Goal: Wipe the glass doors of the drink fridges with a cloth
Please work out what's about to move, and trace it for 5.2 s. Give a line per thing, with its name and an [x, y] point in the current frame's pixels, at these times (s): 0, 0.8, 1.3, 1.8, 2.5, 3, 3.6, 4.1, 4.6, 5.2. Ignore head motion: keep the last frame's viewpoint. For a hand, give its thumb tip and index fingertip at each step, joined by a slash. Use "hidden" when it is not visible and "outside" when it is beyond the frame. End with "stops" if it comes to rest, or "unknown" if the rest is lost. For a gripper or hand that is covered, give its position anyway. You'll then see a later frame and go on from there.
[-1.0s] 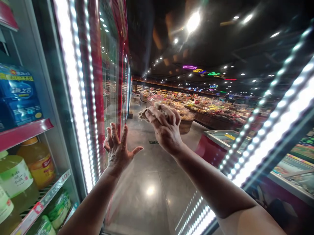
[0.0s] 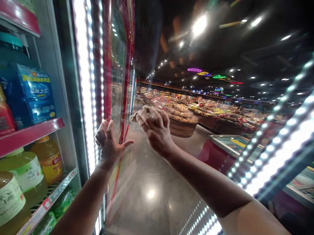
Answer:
crumpled beige cloth: [148, 116] [130, 109] [118, 98] [107, 107] [103, 83] [105, 77] [117, 89] [135, 83] [148, 92] [170, 91]
left hand: [135, 139]/[112, 121] [133, 139]/[107, 121] [133, 138]/[99, 122] [132, 138]/[93, 123] [132, 139]/[107, 118] [130, 138]/[119, 118] stops
right hand: [144, 125]/[133, 113] [127, 120]/[111, 111] [114, 113]/[105, 108] [101, 116]/[96, 111] [97, 90]/[90, 87] [100, 90]/[91, 86] [113, 99]/[104, 95] [130, 96]/[116, 86] [144, 103]/[131, 95] [165, 105]/[151, 91]

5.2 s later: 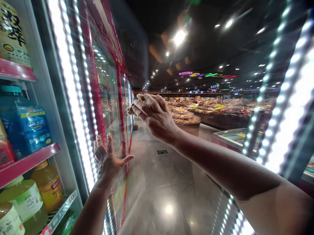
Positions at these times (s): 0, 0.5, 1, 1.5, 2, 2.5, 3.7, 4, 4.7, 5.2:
crumpled beige cloth: [145, 104] [162, 105] [184, 104] [202, 111] [230, 108] [260, 113] [249, 100] [238, 96] [215, 96] [197, 88]
left hand: [132, 153]/[107, 135] [132, 152]/[108, 135] [133, 153]/[106, 136] [134, 154]/[113, 137] [137, 153]/[121, 138] [137, 154]/[123, 139] stops
right hand: [144, 117]/[128, 107] [159, 119]/[146, 108] [179, 118]/[166, 106] [196, 122]/[188, 110] [214, 122]/[211, 108] [241, 120]/[252, 103] [235, 107]/[236, 88] [228, 104]/[221, 91] [208, 105]/[200, 90] [189, 103]/[181, 90]

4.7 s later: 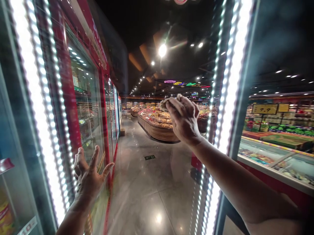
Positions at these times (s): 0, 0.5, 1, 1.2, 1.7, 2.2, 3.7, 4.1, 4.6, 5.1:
crumpled beige cloth: [177, 104] [163, 98] [156, 93] [144, 104] [137, 94] [113, 109] [68, 104] [59, 96] [61, 84] [76, 90]
left hand: [111, 160]/[97, 146] [110, 161]/[99, 147] [110, 160]/[98, 146] [105, 160]/[98, 148] [106, 159]/[87, 143] [104, 159]/[87, 142] [101, 159]/[84, 142] [100, 159]/[82, 142] [99, 158]/[81, 142] [100, 158]/[85, 143]
right hand: [173, 111]/[165, 100] [158, 110]/[150, 98] [150, 107]/[142, 94] [141, 114]/[130, 103] [132, 108]/[121, 94] [112, 117]/[96, 105] [59, 112]/[51, 108] [49, 105]/[44, 104] [54, 96]/[45, 91] [74, 98]/[58, 87]

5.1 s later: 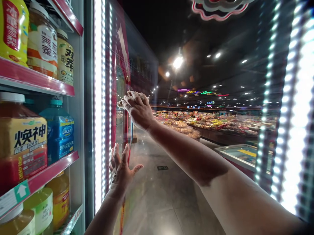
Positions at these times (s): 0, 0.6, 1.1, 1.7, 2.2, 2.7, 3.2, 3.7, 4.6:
crumpled beige cloth: [132, 100] [155, 92] [163, 99] [182, 96] [201, 96] [234, 94] [252, 107] [268, 86] [254, 84]
left hand: [139, 162]/[127, 145] [139, 161]/[133, 145] [152, 163]/[132, 143] [155, 161]/[130, 145] [156, 161]/[144, 148] [159, 162]/[151, 151] [162, 165]/[155, 153] [165, 167]/[156, 152] [167, 167]/[156, 151]
right hand: [129, 107]/[119, 98] [152, 101]/[142, 87] [163, 108]/[151, 98] [179, 107]/[168, 94] [197, 110]/[186, 97] [224, 108]/[216, 94] [243, 115]/[240, 101] [256, 96]/[250, 83] [242, 94]/[237, 82]

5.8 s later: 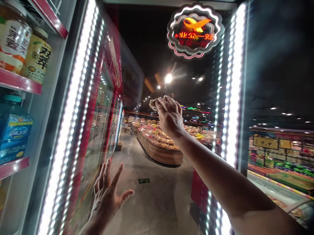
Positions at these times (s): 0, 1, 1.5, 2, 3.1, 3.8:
crumpled beige cloth: [163, 104] [144, 94] [120, 99] [115, 90] [91, 90] [97, 80]
left hand: [127, 183]/[120, 165] [120, 185]/[118, 167] [120, 187]/[118, 167] [123, 189]/[119, 167] [126, 189]/[117, 166] [123, 189]/[118, 167]
right hand: [162, 110]/[154, 99] [140, 102]/[131, 92] [118, 104]/[106, 96] [109, 97]/[100, 88] [86, 98]/[81, 95] [94, 88]/[88, 81]

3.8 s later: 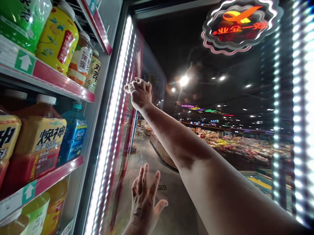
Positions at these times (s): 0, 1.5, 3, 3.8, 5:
crumpled beige cloth: [136, 86] [167, 96] [227, 89] [272, 100] [271, 95]
left hand: [162, 197]/[157, 172] [165, 192]/[160, 173] [172, 194]/[161, 174] stops
right hand: [134, 94]/[127, 88] [166, 102]/[157, 95] [222, 101]/[212, 90] [259, 111]/[256, 97] [263, 102]/[254, 90]

